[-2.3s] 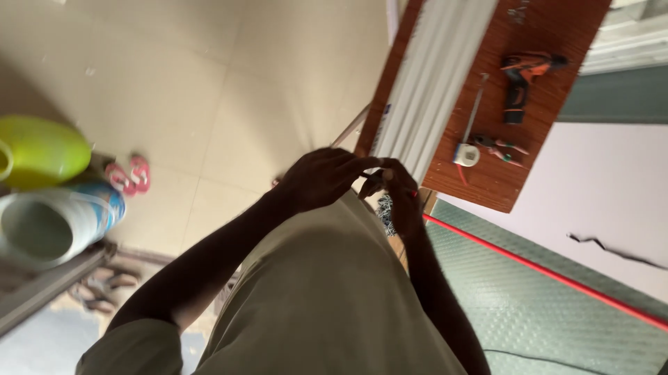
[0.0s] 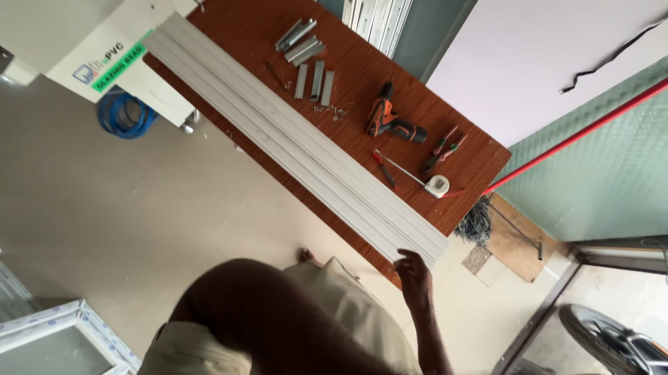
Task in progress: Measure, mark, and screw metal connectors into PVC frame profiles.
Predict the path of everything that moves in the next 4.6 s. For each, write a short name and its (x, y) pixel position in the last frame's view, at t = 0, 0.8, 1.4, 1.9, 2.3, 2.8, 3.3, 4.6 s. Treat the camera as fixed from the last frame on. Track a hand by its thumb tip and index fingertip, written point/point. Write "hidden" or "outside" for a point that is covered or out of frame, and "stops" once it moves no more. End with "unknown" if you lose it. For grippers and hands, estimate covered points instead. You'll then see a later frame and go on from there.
orange and black cordless drill: (383, 115) (383, 115) (383, 115) (383, 115) (383, 115) (365, 110) (357, 102) (417, 324)
small metal screw: hidden hidden hidden hidden hidden hidden (347, 149) (352, 258)
right hand: (399, 265)/(399, 254) (412, 286)/(414, 274) (401, 205)/(405, 193) (407, 178)/(412, 158) (409, 178)/(416, 153) (409, 175)/(406, 148) (386, 176)/(399, 160) (387, 361)/(392, 350)

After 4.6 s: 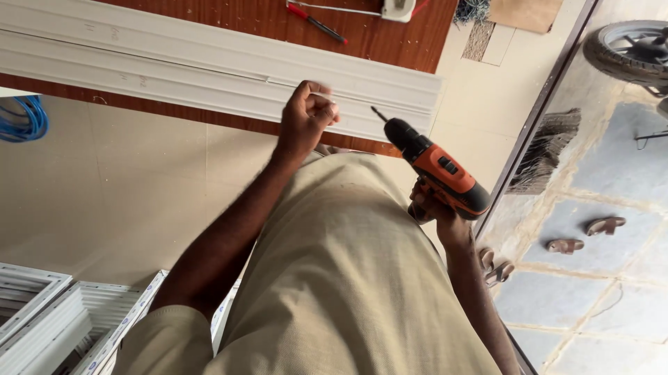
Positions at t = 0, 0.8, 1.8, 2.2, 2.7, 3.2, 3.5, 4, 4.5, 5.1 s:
orange and black cordless drill: (440, 172) (419, 191) (382, 165) (381, 159) (369, 152) (336, 136) (331, 129) (333, 124) (335, 125) (327, 126)
small metal screw: (332, 107) (359, 135) (358, 128) (354, 123) (348, 122) (347, 120) (345, 118) (347, 115) (349, 116) (346, 121)
left hand: (336, 105)/(330, 95) (349, 129)/(351, 114) (343, 120)/(346, 122) (343, 116)/(345, 119) (346, 121)/(338, 113) (376, 169)/(366, 152) (371, 164)/(359, 147) (371, 156)/(363, 142) (373, 161)/(363, 144) (368, 156)/(359, 143)
right hand: (419, 196)/(421, 183) (408, 213)/(409, 205) (390, 193)/(395, 182) (391, 189)/(396, 178) (386, 184)/(388, 174) (384, 174)/(401, 171) (386, 169)/(403, 167) (389, 164)/(408, 167) (392, 168)/(408, 162) (387, 165)/(403, 158)

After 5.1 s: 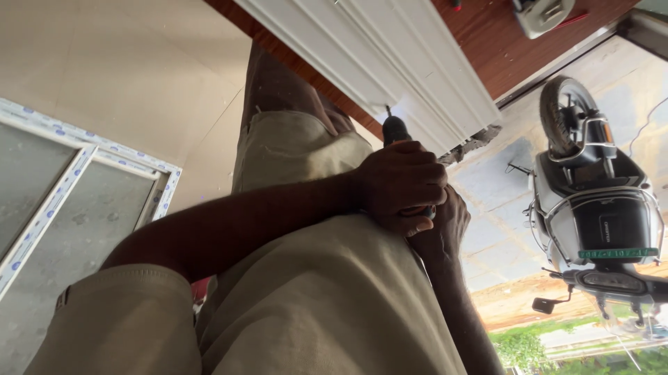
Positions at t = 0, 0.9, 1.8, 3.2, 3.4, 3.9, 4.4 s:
orange and black cordless drill: (405, 158) (410, 169) (399, 184) (423, 206) (426, 205) (423, 193) (444, 160)
small metal screw: (387, 106) (387, 112) (395, 118) hidden hidden hidden (390, 109)
small metal screw: hidden hidden hidden (399, 104) (404, 104) (415, 105) (433, 85)
left hand: (433, 225)/(429, 201) (354, 37)/(348, 15) (351, 38)/(356, 23) (405, 88)/(410, 67) (404, 89)/(409, 67) (418, 94)/(412, 68) (438, 58)/(421, 63)
right hand: (409, 191)/(423, 188) (417, 182)/(423, 169) (404, 194)/(413, 179) (391, 220)/(402, 214) (390, 220)/(394, 215) (395, 207)/(405, 202) (416, 181)/(425, 175)

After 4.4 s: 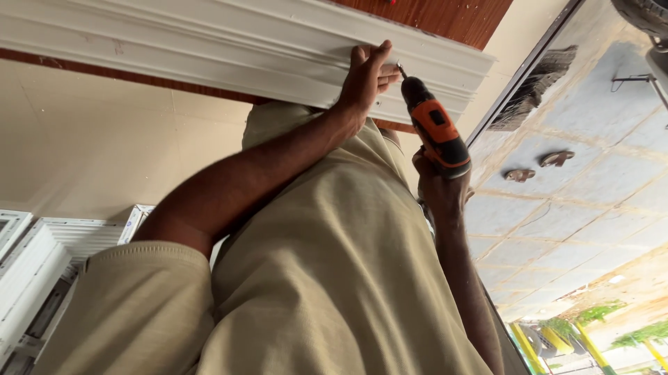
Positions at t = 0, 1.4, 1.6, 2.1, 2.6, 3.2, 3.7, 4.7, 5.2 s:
orange and black cordless drill: (435, 126) (418, 118) (412, 115) (411, 110) (411, 109) (409, 109) (409, 106) (434, 130) (431, 176)
small metal screw: (399, 66) (393, 58) (387, 48) (378, 39) (376, 30) (378, 28) (377, 22) (381, 80) (381, 80)
left hand: (385, 44)/(382, 54) (452, 173)/(447, 136) (444, 168)/(438, 135) (444, 163)/(438, 131) (442, 161)/(440, 129) (439, 161)/(439, 128) (442, 160)/(443, 125) unknown
right hand: (417, 156)/(424, 147) (420, 152)/(437, 141) (420, 153)/(436, 133) (418, 151)/(436, 134) (417, 151)/(435, 131) (422, 143)/(434, 125) (422, 137)/(435, 118) (450, 135)/(442, 106) (429, 197)/(444, 168)

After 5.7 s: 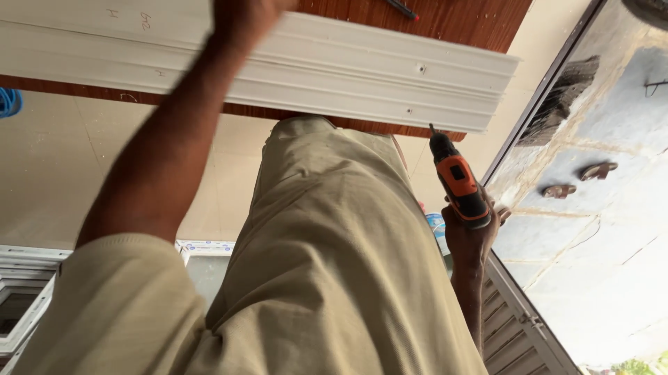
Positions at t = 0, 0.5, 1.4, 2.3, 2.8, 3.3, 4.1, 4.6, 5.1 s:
orange and black cordless drill: (458, 178) (462, 179) (432, 174) (407, 162) (408, 159) (407, 150) (400, 147) stops
small metal screw: hidden (332, 38) (381, 114) (378, 104) (376, 104) (385, 101) stops
left hand: (303, 7)/(295, 7) (336, 40)/(328, 39) (377, 102)/(372, 94) (368, 96)/(363, 99) (371, 100)/(364, 100) (447, 207)/(446, 172) (426, 191)/(427, 164) stops
right hand: (451, 208)/(458, 185) (445, 203)/(453, 187) (415, 198)/(425, 181) (408, 179)/(419, 151) (411, 175)/(420, 149) (410, 177)/(419, 165) stops

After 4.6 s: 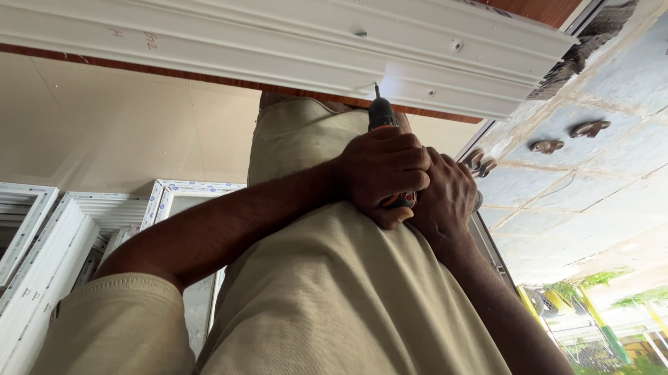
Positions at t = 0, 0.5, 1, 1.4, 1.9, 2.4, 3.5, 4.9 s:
orange and black cordless drill: (390, 149) (389, 148) (389, 146) (387, 147) (385, 141) (380, 154) (512, 182) (416, 122)
small metal screw: (376, 84) (373, 86) (373, 84) (372, 89) (368, 81) (360, 94) stops
left hand: (416, 216)/(418, 183) (415, 214)/(418, 182) (413, 212)/(418, 180) (410, 205)/(415, 173) (409, 205)/(416, 174) (345, 57)/(344, 40) (376, 57)/(377, 50) (345, 28)/(354, 18)
right hand: (396, 175)/(413, 161) (397, 173)/(412, 160) (402, 167)/(417, 159) (402, 161)/(413, 157) (402, 159)/(414, 147) (393, 166)/(397, 132) (463, 212)/(483, 180) (408, 160)/(418, 126)

